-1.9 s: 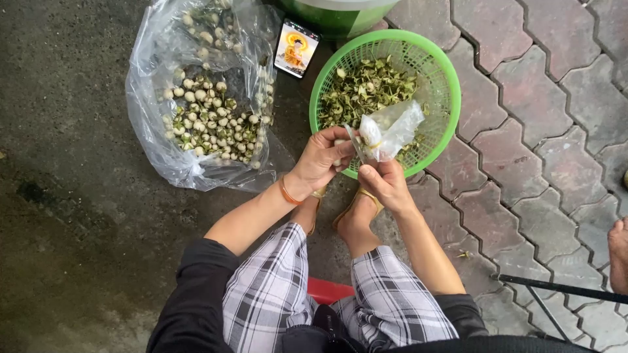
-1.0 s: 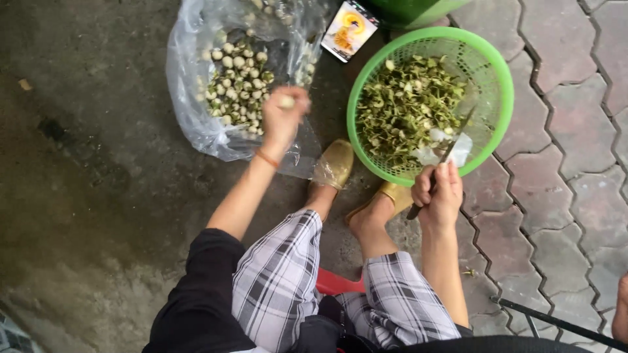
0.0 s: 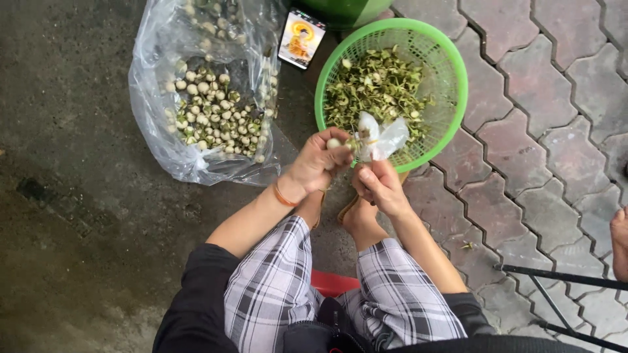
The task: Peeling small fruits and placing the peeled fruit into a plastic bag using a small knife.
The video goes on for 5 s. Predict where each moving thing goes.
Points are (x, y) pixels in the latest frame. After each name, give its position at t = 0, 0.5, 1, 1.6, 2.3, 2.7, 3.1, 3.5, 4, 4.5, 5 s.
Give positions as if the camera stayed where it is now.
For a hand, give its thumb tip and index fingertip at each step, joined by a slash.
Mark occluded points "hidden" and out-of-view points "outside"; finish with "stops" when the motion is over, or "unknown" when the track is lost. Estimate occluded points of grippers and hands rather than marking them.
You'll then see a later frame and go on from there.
small knife with dark handle: (359, 157) (371, 167) (382, 174) (405, 172) (444, 182) (446, 209) (455, 207) (451, 209) (445, 208) (416, 204) (377, 224)
clear plastic bag of small white fruits: (207, 93) (207, 93) (207, 93) (207, 93) (207, 93) (210, 115) (201, 101) (196, 96) (203, 100) stops
handful of small white fruits: (337, 144) (348, 159) (360, 160) outside hidden hidden hidden hidden hidden hidden hidden
small round white fruit: hidden hidden hidden hidden hidden hidden hidden (254, 157) (262, 152) (276, 184) (365, 218)
left hand: (352, 151)/(346, 139) (370, 167)/(365, 155) (371, 154)/(375, 150) outside (193, 188)/(174, 202) (223, 158)/(227, 171) (225, 149)/(222, 150) (201, 142)/(213, 137) (271, 152)/(261, 144) (276, 180)/(272, 173) (375, 224)/(372, 202)
right hand: (361, 170)/(351, 173) (372, 177)/(371, 169) (375, 181)/(368, 185) (408, 168)/(396, 164) (449, 178)/(438, 205) (458, 201)/(444, 221) (464, 201)/(451, 218) (460, 205)/(447, 222) (454, 204)/(444, 221) (427, 201)/(408, 226) (381, 233)/(366, 212)

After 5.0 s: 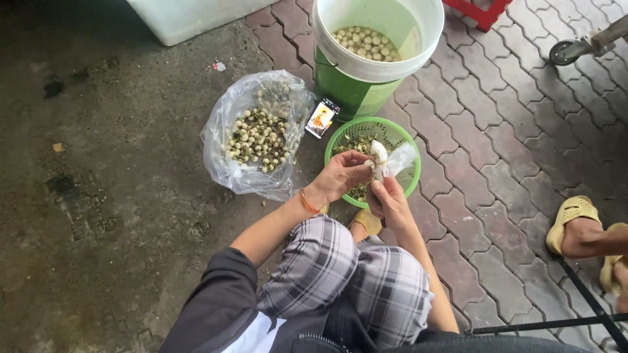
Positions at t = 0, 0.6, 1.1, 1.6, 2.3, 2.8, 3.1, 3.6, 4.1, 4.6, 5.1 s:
small knife with dark handle: (374, 176) (367, 172) (367, 177) (370, 174) (410, 152) (385, 149) (386, 156) (377, 153) (429, 139) (401, 155) (402, 154)
small round white fruit: (368, 164) (367, 169) (366, 168) (370, 171) (410, 145) (382, 143) (381, 145) (370, 140) (376, 123) (393, 134) (397, 131)
left hand: (373, 168)/(372, 158) (368, 170)/(369, 160) (372, 170)/(373, 162) (375, 174)/(378, 166) (411, 148)/(410, 140) (385, 148)/(385, 132) (394, 160)/(389, 136) (375, 149)/(373, 138) (374, 132)/(377, 115) (391, 139)/(394, 131) (392, 134)/(397, 127)
right hand: (376, 182)/(367, 168) (370, 183)/(365, 177) (365, 184)/(363, 188) (370, 184)/(368, 184) (411, 162)/(408, 166) (389, 162)/(386, 171) (388, 171)/(389, 193) (388, 168)/(391, 175) (433, 135)/(429, 139) (402, 165)/(402, 180) (402, 163)/(397, 169)

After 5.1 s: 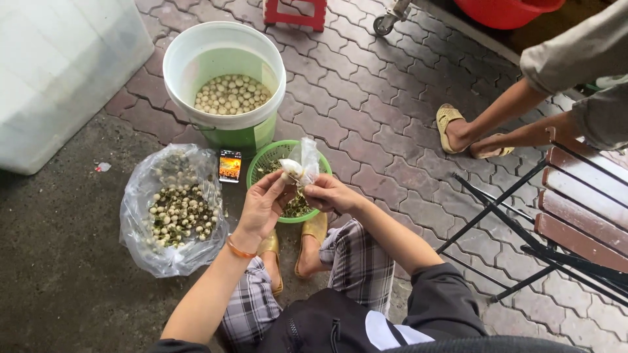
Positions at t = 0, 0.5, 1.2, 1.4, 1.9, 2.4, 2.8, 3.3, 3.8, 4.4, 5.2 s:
small knife with dark handle: (302, 182) (318, 175) (318, 174) (331, 172) (317, 201) (282, 196) (280, 190) (284, 192) (280, 200) (275, 194) (291, 197)
small round white fruit: (286, 176) (294, 172) (295, 170) (241, 176) hidden hidden hidden hidden hidden hidden hidden
handful of small white fruits: hidden hidden hidden hidden hidden hidden hidden (193, 208) (264, 187) (268, 189) (281, 190)
left hand: (284, 179)/(286, 171) (302, 178)/(292, 165) (297, 176)/(292, 166) (242, 175)/(236, 166) (188, 234)/(182, 229) (189, 234)/(184, 227) (184, 221)/(181, 217) (198, 204)/(196, 200) (264, 189)/(262, 184) (273, 187)/(268, 182) (282, 191)/(279, 186)
right hand: (306, 189)/(305, 195) (321, 175)/(313, 170) (323, 175)/(319, 179) (332, 169)/(328, 173) (303, 188)/(302, 190) (265, 188)/(267, 189) (266, 182)/(268, 184) (275, 181)/(274, 184) (281, 197)/(271, 188) (278, 198)/(277, 194) (292, 198)/(284, 197)

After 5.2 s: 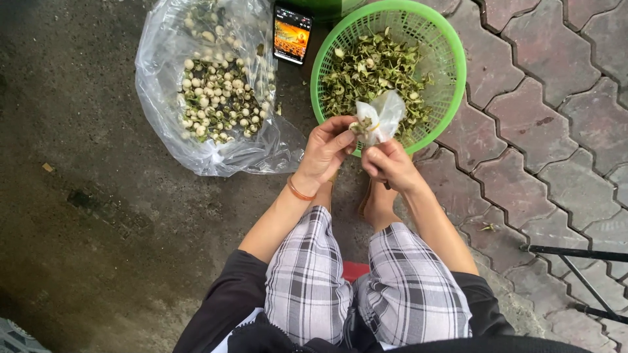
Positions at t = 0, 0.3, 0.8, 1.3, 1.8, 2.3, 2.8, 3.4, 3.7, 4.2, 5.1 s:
small knife with dark handle: (367, 145) (363, 144) (367, 133) (363, 139) (386, 137) (387, 135) (378, 143) (375, 151) (367, 147) (377, 147) (379, 147)
handful of small white fruits: (355, 128) (353, 127) (362, 134) (359, 133) (320, 137) hidden hidden (342, 133) (346, 135) (362, 136) (357, 139)
left hand: (355, 133)/(353, 119) (351, 133)/(351, 119) (368, 138)/(366, 120) (358, 132)/(360, 120) (322, 142)/(323, 120) (235, 80)/(228, 78) (233, 101)/(220, 99) (355, 134)/(352, 126) (356, 137)/(353, 131) (362, 134)/(363, 127) (366, 144)/(364, 129)
right hand: (368, 149)/(355, 141) (362, 150)/(358, 162) (369, 146)/(368, 125) (369, 152)/(366, 147) (389, 135)/(389, 142) (393, 120)/(389, 149) (379, 134)/(377, 137) (372, 150)/(366, 148) (363, 152)/(358, 141) (376, 144)/(384, 145) (384, 145)/(378, 126)

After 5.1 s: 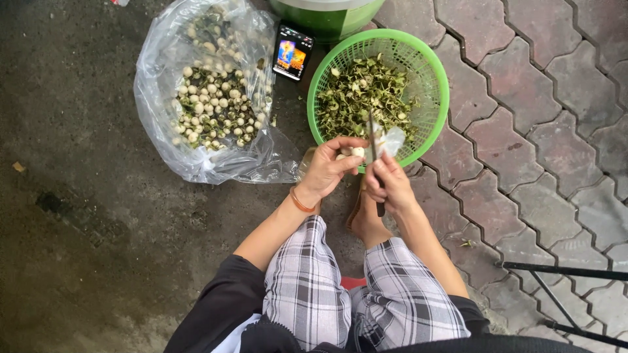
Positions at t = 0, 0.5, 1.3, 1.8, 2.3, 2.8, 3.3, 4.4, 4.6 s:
small knife with dark handle: (375, 162) (383, 155) (377, 158) (350, 169) (357, 168) (372, 173) (375, 172) (399, 157) (392, 160)
handful of small white fruits: (354, 153) (233, 95) (231, 119) (344, 156) (342, 166) (357, 155) (357, 159) (269, 143) (270, 140)
left hand: (363, 158)/(361, 144) (239, 95)/(233, 93) (244, 117)/(231, 113) (348, 161)/(348, 147) (357, 169)/(355, 158) (354, 158)/(358, 147) (357, 159)/(360, 145) (284, 132)/(280, 126) (216, 100)/(208, 89)
right hand: (379, 160)/(375, 142) (385, 151)/(378, 147) (379, 154)/(375, 145) (347, 176)/(348, 196) (360, 179)/(360, 165) (366, 179)/(364, 193) (372, 170)/(368, 190) (401, 155)/(397, 164) (397, 153)/(391, 174)

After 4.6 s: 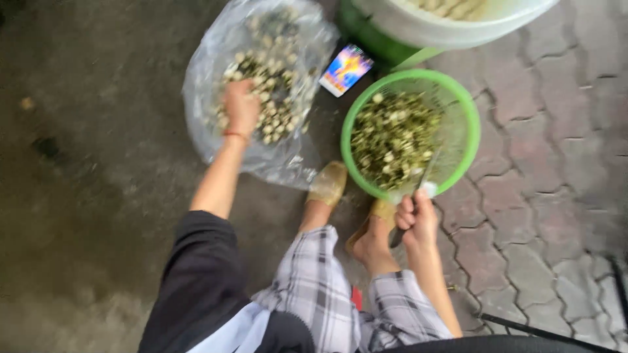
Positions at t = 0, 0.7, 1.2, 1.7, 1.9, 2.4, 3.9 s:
small knife with dark handle: (416, 194) (399, 192) (412, 193) (400, 192) (401, 183) (405, 183) (418, 187)
handful of small white fruits: (307, 146) (316, 136) (374, 172) (384, 169) (379, 170) (383, 179) (303, 152)
left hand: (257, 95)/(252, 82) (321, 139)/(318, 124) (386, 167)/(388, 159) (404, 183)/(400, 165) (408, 187)/(405, 164) (411, 190)/(411, 173) (310, 128)/(309, 129)
right hand: (422, 189)/(412, 207) (400, 184)/(394, 196) (412, 191)/(409, 172) (399, 194)/(389, 211) (399, 195)/(399, 211) (406, 191)/(408, 184) (420, 189)/(417, 180)

